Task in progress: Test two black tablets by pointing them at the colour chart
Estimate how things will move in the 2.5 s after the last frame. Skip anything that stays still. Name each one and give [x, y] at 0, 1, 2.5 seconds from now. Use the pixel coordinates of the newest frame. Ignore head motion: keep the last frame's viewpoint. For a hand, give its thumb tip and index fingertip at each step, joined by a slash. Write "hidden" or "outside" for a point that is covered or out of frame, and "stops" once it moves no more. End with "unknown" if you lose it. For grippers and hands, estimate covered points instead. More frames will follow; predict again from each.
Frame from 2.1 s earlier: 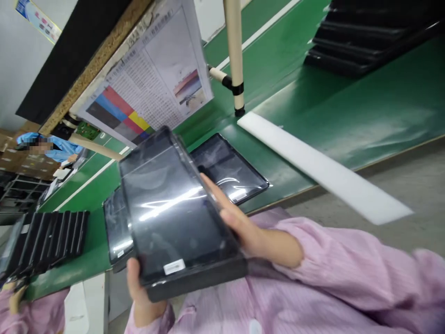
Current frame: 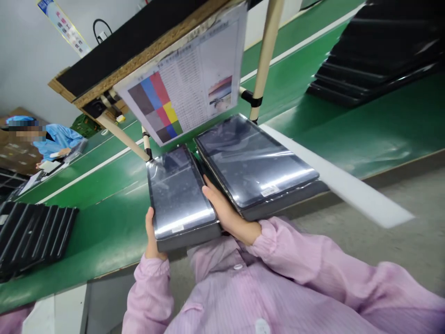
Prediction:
left hand: [153, 206]/[163, 204] [189, 149]/[185, 149] [160, 200]/[167, 194]
right hand: [202, 185]/[198, 173] [245, 132]/[243, 119] [269, 153]/[254, 150]

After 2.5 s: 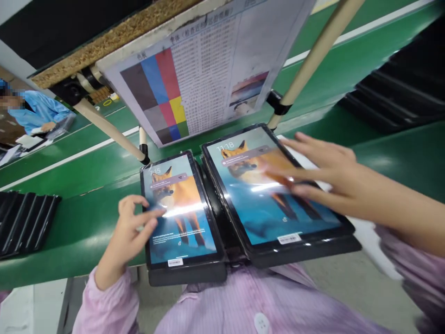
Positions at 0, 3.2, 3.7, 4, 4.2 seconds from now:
white foam strip: [362, 227] hidden outside outside [438, 169]
left hand: [151, 217]/[160, 209] [90, 299]/[123, 248] [279, 259]/[283, 234] [293, 256]/[296, 232] [239, 262]/[262, 228]

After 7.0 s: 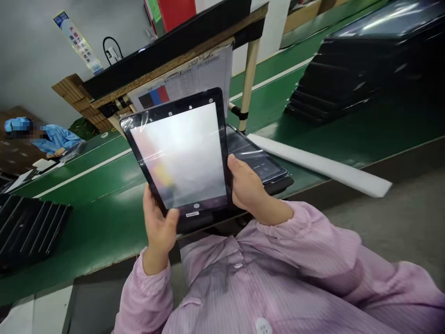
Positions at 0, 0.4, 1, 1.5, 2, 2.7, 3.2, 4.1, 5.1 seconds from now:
black tablet: [254, 158] [254, 158] [254, 158] [254, 158] [254, 158] [254, 158] [247, 153] [228, 136] [195, 149]
black tablet: [182, 158] [185, 160] [185, 162] [171, 178] [179, 187] [186, 186] stops
left hand: [174, 205]/[148, 181] [198, 208]/[147, 185] [200, 208]/[148, 185] [141, 209]/[136, 192] [146, 211]/[139, 197] [147, 191]/[143, 186] [250, 198]/[230, 175] [209, 179]/[179, 161] [218, 198]/[162, 187]
right hand: [226, 152]/[204, 158] [222, 157]/[202, 161] [222, 159]/[204, 162] [213, 158]/[200, 122] [201, 156]/[192, 116] [274, 143]/[265, 136] [259, 135]/[244, 134] [276, 140]/[255, 96] [248, 135]/[213, 149]

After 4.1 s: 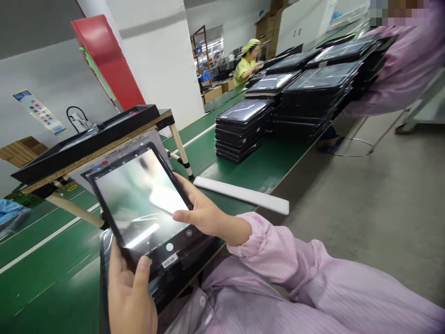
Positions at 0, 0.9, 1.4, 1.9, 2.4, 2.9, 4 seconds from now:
black tablet: [146, 209] [132, 217] [130, 221] [137, 227] [168, 225] [191, 219] [191, 219]
left hand: [142, 249]/[119, 231] [161, 262]/[97, 271] [163, 261]/[97, 270] [99, 290]/[98, 269] [135, 256]/[127, 243] [138, 243]/[133, 225] [130, 260]/[136, 248]
right hand: [170, 212]/[168, 170] [167, 200]/[153, 209] [169, 201]/[161, 218] [172, 202]/[155, 200] [181, 179]/[170, 163] unknown

